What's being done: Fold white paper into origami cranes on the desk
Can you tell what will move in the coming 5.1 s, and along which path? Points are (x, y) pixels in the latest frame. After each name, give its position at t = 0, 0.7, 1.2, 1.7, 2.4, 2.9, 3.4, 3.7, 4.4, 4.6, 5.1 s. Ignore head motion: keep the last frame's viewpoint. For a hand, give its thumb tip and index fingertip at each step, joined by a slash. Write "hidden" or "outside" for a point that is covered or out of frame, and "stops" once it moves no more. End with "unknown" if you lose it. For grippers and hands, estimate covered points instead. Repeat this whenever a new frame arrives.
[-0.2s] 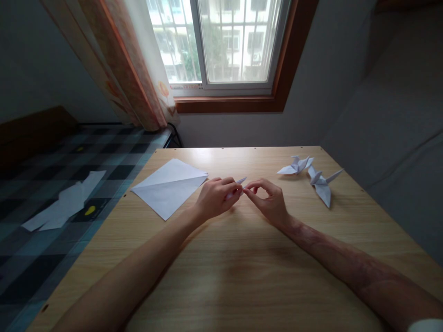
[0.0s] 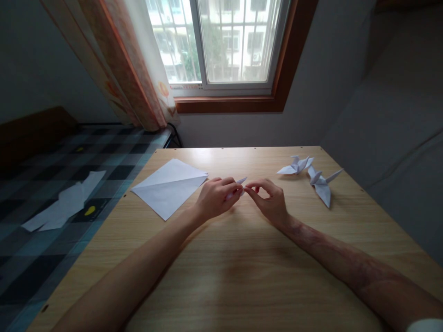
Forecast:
white origami crane: (237, 188) (238, 183) (239, 185) (236, 192) (240, 198) (235, 187) (242, 184) stops
left hand: (242, 190)/(242, 191) (240, 191)/(238, 193) (241, 192)/(239, 195) (242, 190)/(240, 194) (243, 190)/(241, 194) (234, 179)/(234, 190) (238, 191)/(234, 178) (237, 193)/(239, 194) (234, 189)/(235, 191) stops
right hand: (246, 189)/(247, 190) (244, 189)/(245, 191) (245, 189)/(246, 192) (245, 188)/(246, 191) (249, 184)/(250, 189) (238, 194)/(238, 191) (249, 188)/(248, 189) (248, 190)/(246, 192) (250, 186)/(249, 188) (250, 186)/(249, 188) (247, 191)/(246, 189)

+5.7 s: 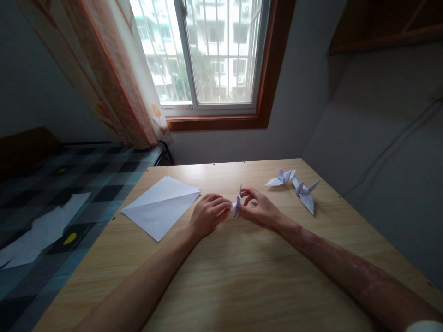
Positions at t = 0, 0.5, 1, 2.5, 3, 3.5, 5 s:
white origami crane: (237, 206) (275, 193) (281, 182) stops
white paper sheet with a diagonal crease: (161, 205) (161, 205) (161, 205) hidden (184, 182) (232, 215) (240, 206)
right hand: (236, 207)/(238, 193) (277, 198)/(289, 183) (271, 208)/(266, 196) (250, 206)/(246, 197) (250, 206)/(246, 195) (260, 189)/(257, 181) (248, 225)/(242, 205)

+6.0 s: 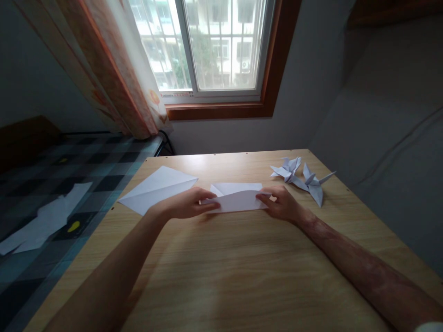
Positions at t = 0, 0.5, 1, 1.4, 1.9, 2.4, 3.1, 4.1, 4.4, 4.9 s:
white paper sheet with a diagonal crease: (235, 198) (236, 198) (237, 198) (239, 196) (233, 197) (244, 217) (232, 236) (241, 229) (245, 234) (246, 238)
right hand: (257, 197)/(261, 205) (254, 196)/(256, 196) (251, 196)/(253, 184) (250, 199)/(249, 188) (253, 209)/(249, 209) (253, 197)/(249, 187) (247, 205)/(249, 198) (247, 195)/(249, 198) (246, 197)/(249, 196) (246, 195)/(247, 199)

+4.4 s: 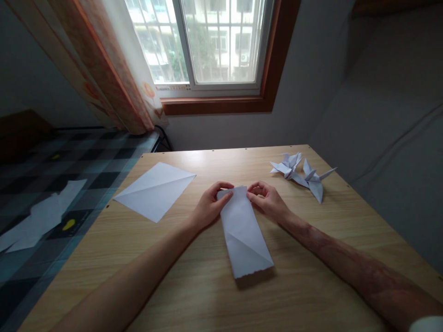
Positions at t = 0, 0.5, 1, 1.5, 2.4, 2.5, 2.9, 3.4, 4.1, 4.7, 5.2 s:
white paper sheet with a diagonal crease: (244, 231) (245, 235) (244, 230) (251, 235) (253, 236) (254, 236) (256, 237) (254, 231) (251, 231) (244, 231) (234, 228)
left hand: (234, 193)/(234, 189) (236, 194)/(237, 190) (233, 190)/(228, 189) (236, 194)/(231, 200) (236, 195)/(231, 197) (236, 196)/(231, 197) (237, 197)/(232, 198) (235, 190)/(232, 194) (239, 192)/(238, 197) (237, 189)/(233, 194) (235, 189)/(230, 201)
right hand: (245, 193)/(248, 192) (245, 192)/(246, 196) (247, 189)/(252, 195) (247, 190)/(252, 195) (250, 189)/(254, 187) (250, 190)/(254, 187) (248, 191)/(249, 190) (251, 188)/(254, 189) (251, 187)/(255, 192) (250, 188)/(256, 195) (251, 187)/(257, 196)

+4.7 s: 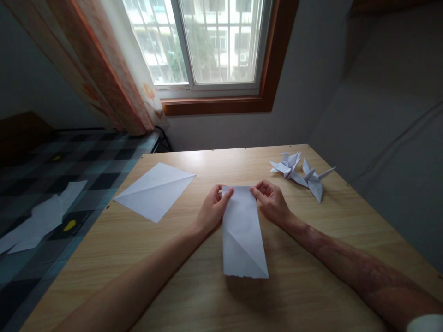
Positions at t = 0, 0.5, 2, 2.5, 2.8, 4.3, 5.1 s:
white paper sheet with a diagonal crease: (243, 231) (233, 229) (238, 199) (235, 198) (237, 196) (243, 226) (246, 217)
left hand: (236, 189)/(232, 194) (234, 189)/(230, 201) (230, 194)/(218, 203) (224, 194)/(215, 189) (237, 226)/(241, 195) (231, 200)/(226, 206) (232, 190)/(231, 201)
right hand: (249, 188)/(255, 195) (250, 187)/(256, 196) (263, 178)/(267, 186) (257, 184)/(263, 180) (260, 185)/(262, 181) (249, 189)/(245, 191) (249, 189)/(254, 196)

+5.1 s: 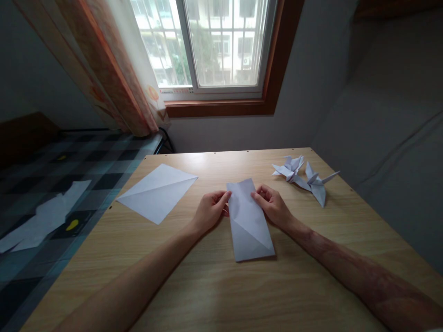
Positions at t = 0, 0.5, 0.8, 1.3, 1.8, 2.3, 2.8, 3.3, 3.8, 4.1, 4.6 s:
white paper sheet with a diagonal crease: (248, 220) (241, 228) (240, 227) (243, 228) (240, 227) (241, 228) (237, 231) (237, 233) (240, 235) (240, 226) (237, 216)
left hand: (235, 192)/(234, 203) (242, 200)/(237, 201) (238, 197)/(238, 201) (246, 208)/(241, 195) (241, 202)/(240, 199) (243, 203)/(243, 198) (235, 195)/(238, 204) (230, 190)/(232, 206) (225, 188)/(226, 206) (230, 189)/(232, 198) (227, 187)/(229, 205)
right hand: (251, 192)/(256, 199) (251, 191)/(255, 205) (251, 191)/(255, 204) (250, 192)/(250, 201) (249, 195)/(250, 200) (249, 196)/(251, 200) (248, 197)/(252, 202) (247, 199)/(252, 207) (247, 199)/(255, 209) (247, 198)/(248, 206) (245, 203)/(246, 208)

